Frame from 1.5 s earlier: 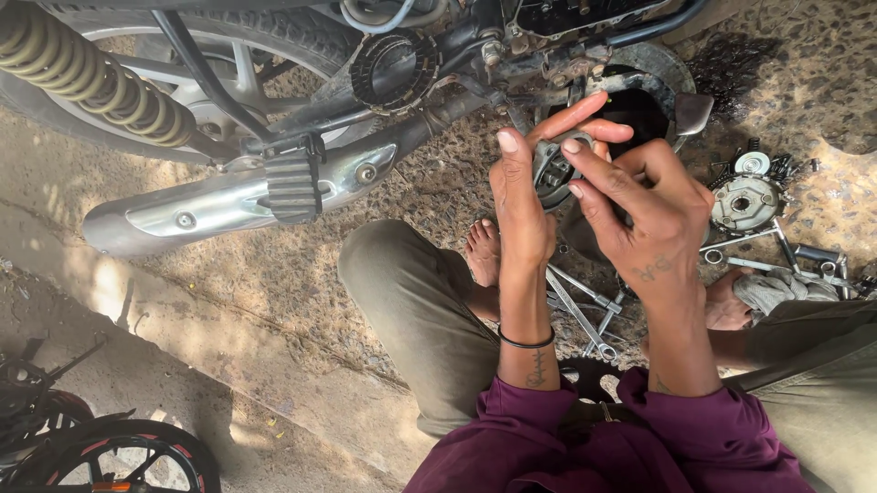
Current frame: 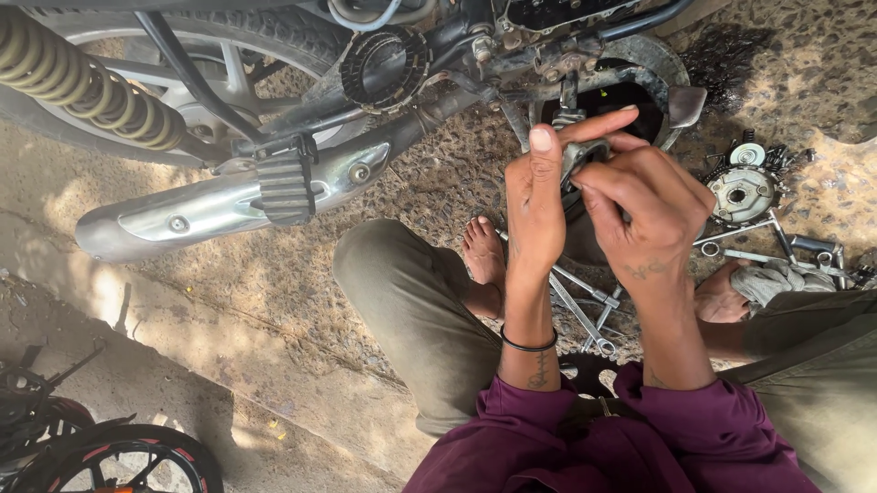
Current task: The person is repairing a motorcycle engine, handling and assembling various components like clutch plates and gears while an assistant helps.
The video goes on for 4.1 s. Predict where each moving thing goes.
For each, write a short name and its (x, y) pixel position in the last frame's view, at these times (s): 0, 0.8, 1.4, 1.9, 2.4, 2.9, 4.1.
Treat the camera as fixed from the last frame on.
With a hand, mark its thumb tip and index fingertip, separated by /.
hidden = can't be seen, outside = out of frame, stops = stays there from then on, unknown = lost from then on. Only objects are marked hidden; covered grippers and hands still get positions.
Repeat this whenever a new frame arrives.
round metal clutch part: (581, 164) (593, 170) (605, 174) (609, 176) (605, 175) (595, 182) (545, 156)
left hand: (534, 133)/(621, 133) (556, 142)/(638, 147) (565, 141)/(651, 147) (572, 143)/(656, 149) (571, 138)/(649, 153) (539, 139)/(638, 148) (492, 126)/(563, 118)
right hand: (578, 171)/(583, 165) (594, 165)/(610, 169) (604, 169)/(616, 164) (612, 168)/(616, 172) (609, 167)/(625, 172) (614, 171)/(640, 165) (545, 180)/(555, 162)

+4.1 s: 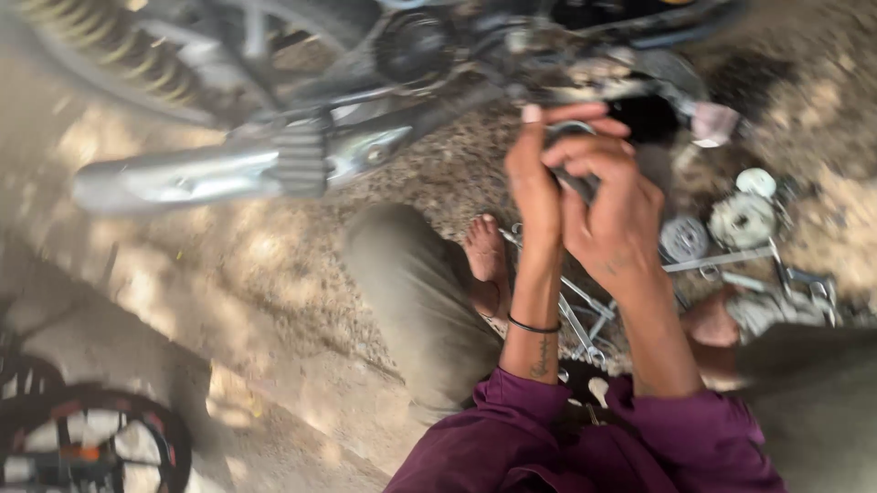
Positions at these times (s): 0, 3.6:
left hand: (520, 112)/(593, 111) (606, 116)/(618, 108)
right hand: (568, 173)/(583, 154) (695, 140)/(665, 133)

